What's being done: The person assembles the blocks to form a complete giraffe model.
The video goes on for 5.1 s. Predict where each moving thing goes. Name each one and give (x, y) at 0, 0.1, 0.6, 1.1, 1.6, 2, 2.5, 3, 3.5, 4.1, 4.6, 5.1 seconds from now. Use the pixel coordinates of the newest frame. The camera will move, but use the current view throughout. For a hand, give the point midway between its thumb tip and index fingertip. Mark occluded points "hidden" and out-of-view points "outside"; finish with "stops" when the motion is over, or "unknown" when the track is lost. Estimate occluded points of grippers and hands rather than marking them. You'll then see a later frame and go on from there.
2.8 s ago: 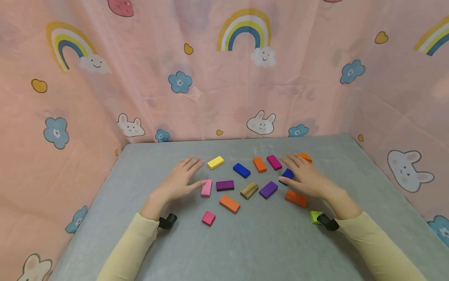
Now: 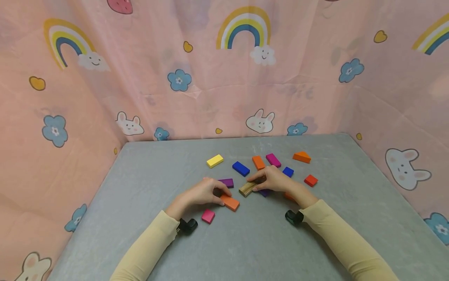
orange rectangular block: (229, 202) (229, 202) (234, 202) (238, 208) (237, 211) stops
tan wooden block: (248, 188) (248, 188) (248, 188) (248, 188) (248, 188) (248, 188) (248, 188) (248, 188) (247, 188) (246, 185) (239, 191) (236, 199)
left hand: (235, 200) (235, 199) (239, 201) (242, 208) (242, 211) (240, 212) (240, 209) (237, 215) (235, 219) stops
right hand: (256, 184) (255, 184) (255, 184) (255, 184) (255, 184) (255, 184) (255, 184) (255, 184) (255, 184) (254, 183) (248, 189) (244, 198)

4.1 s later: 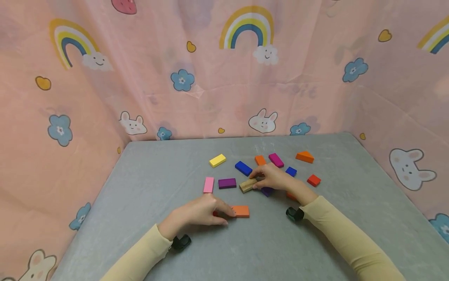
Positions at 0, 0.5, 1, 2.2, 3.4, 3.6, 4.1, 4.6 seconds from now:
tan wooden block: (248, 185) (241, 191) (238, 198) (236, 201) (238, 201) (238, 201) (243, 200) (243, 200)
left hand: (238, 219) (238, 219) (238, 220) (238, 220) (238, 219) (238, 220) (243, 209) (244, 210)
right hand: (256, 182) (251, 189) (247, 198) (247, 201) (247, 200) (247, 200) (259, 182) (274, 181)

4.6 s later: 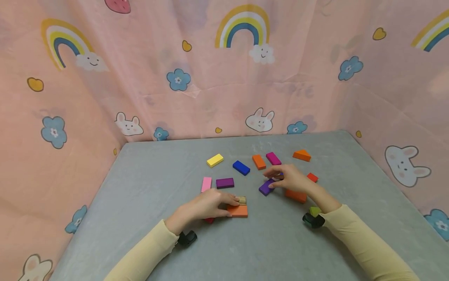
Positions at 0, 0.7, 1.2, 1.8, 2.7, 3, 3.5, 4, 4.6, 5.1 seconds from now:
violet rectangular block: (267, 187) (268, 187) (265, 186) (262, 199) (258, 210) stops
right hand: (272, 180) (273, 184) (270, 184) (266, 198) (263, 210) (262, 211) (263, 211) (262, 211) (281, 186) (297, 191)

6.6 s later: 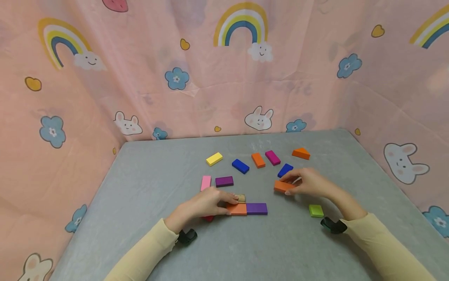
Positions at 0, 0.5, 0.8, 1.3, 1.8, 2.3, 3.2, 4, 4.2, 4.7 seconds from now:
orange rectangular block: (285, 187) (264, 188) (258, 194) (255, 198) stops
right hand: (288, 187) (268, 188) (262, 193) (258, 197) (258, 198) (258, 198) (258, 198) (277, 176) (286, 170) (293, 169)

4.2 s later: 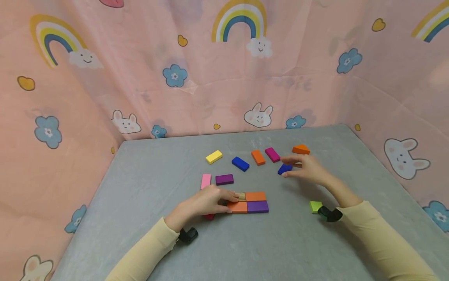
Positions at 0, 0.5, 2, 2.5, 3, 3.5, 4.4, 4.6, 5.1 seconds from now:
blue rectangular block: (285, 169) (286, 168) (285, 168) (285, 168) (285, 169) (281, 174) (272, 211) (272, 216) (270, 220)
right hand: (287, 167) (293, 166) (290, 168) (291, 167) (292, 168) (288, 173) (280, 210) (279, 214) (277, 217)

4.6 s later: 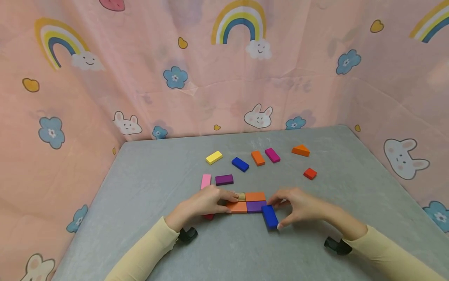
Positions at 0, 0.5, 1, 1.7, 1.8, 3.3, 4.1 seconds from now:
right hand: (278, 214) (276, 217) (278, 218) (283, 221) (283, 222) (278, 222) (277, 210)

